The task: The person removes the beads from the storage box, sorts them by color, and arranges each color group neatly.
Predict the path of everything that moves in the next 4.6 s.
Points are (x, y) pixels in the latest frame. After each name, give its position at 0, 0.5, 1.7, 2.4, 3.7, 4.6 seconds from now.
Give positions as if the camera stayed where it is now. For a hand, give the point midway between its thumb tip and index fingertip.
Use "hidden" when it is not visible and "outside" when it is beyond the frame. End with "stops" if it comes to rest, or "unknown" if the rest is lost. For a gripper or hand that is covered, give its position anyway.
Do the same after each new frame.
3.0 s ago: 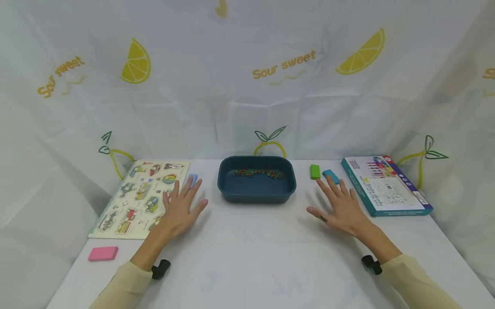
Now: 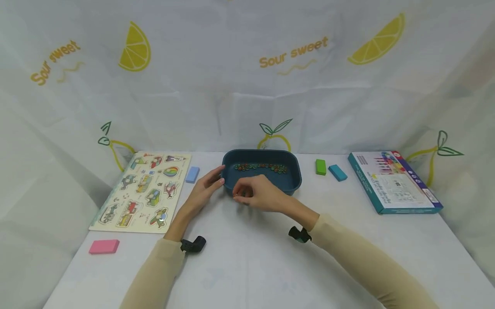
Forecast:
red glass bead: (234, 197) (233, 209) stops
right hand: (240, 200) (237, 214) (243, 164) (247, 171) (241, 215) (243, 211)

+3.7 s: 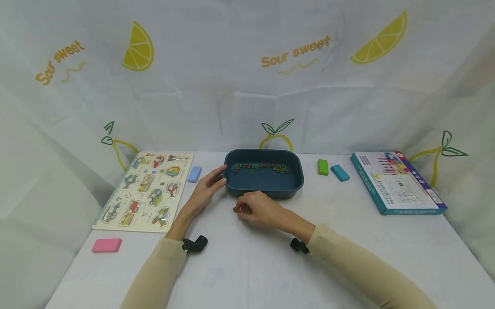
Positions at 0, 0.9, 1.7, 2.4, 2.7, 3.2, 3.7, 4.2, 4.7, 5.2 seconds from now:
green glass bead: hidden hidden hidden hidden (233, 188) (236, 218) stops
right hand: (243, 214) (245, 210) (253, 168) (249, 168) (239, 193) (241, 221) (240, 222) (240, 189) (245, 169) (242, 172)

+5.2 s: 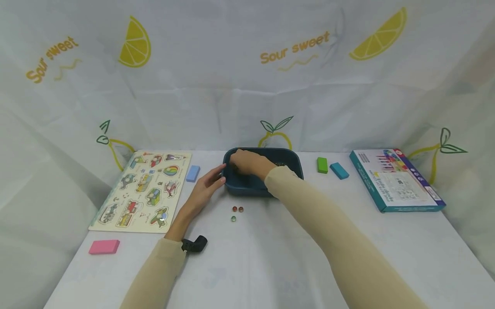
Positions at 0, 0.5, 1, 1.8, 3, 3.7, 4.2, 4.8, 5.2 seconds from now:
red glass bead: hidden (234, 183) (248, 208) stops
red glass bead: hidden hidden hidden hidden hidden (248, 175) (254, 209) stops
right hand: (241, 171) (239, 186) (252, 212) (253, 209) (252, 167) (254, 178) (260, 213) stops

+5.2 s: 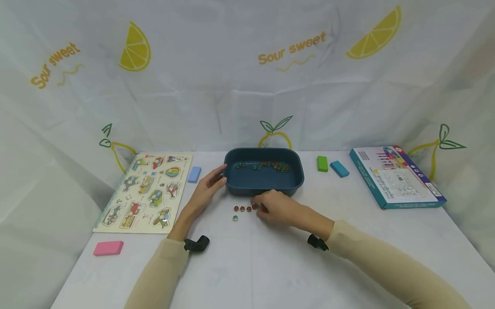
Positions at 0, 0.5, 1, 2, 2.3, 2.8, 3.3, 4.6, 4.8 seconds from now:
red glass bead: hidden hidden hidden hidden (240, 169) (262, 204) (263, 207) stops
right hand: (260, 210) (260, 212) (254, 167) (249, 167) (246, 173) (267, 209) (267, 212) (258, 171) (260, 160)

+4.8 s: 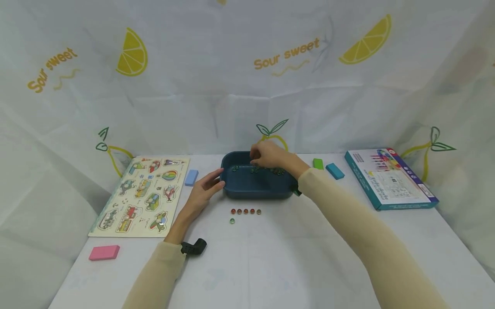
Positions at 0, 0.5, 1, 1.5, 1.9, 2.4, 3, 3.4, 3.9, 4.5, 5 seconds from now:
green glass bead: hidden hidden (247, 172) (241, 217) (239, 219) stops
green glass bead: hidden hidden hidden hidden hidden hidden hidden hidden (242, 170) (247, 219) (246, 219)
right hand: (257, 163) (260, 173) (251, 175) (245, 222) (243, 223) (243, 210) (255, 167) (257, 170) (246, 174) (250, 223) (249, 222)

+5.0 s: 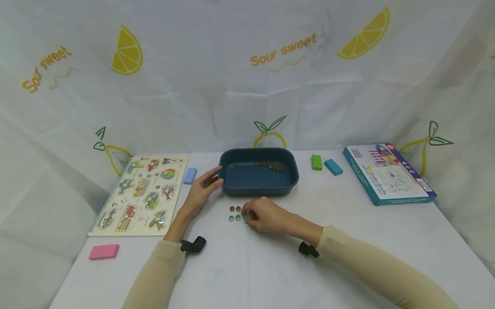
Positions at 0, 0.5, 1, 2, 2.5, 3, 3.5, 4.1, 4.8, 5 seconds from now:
green glass bead: hidden hidden hidden (243, 187) (253, 216) stops
right hand: (248, 220) (243, 172) (239, 164) (248, 191) (257, 219) (256, 218) (242, 168) (237, 169) (235, 172) (241, 178)

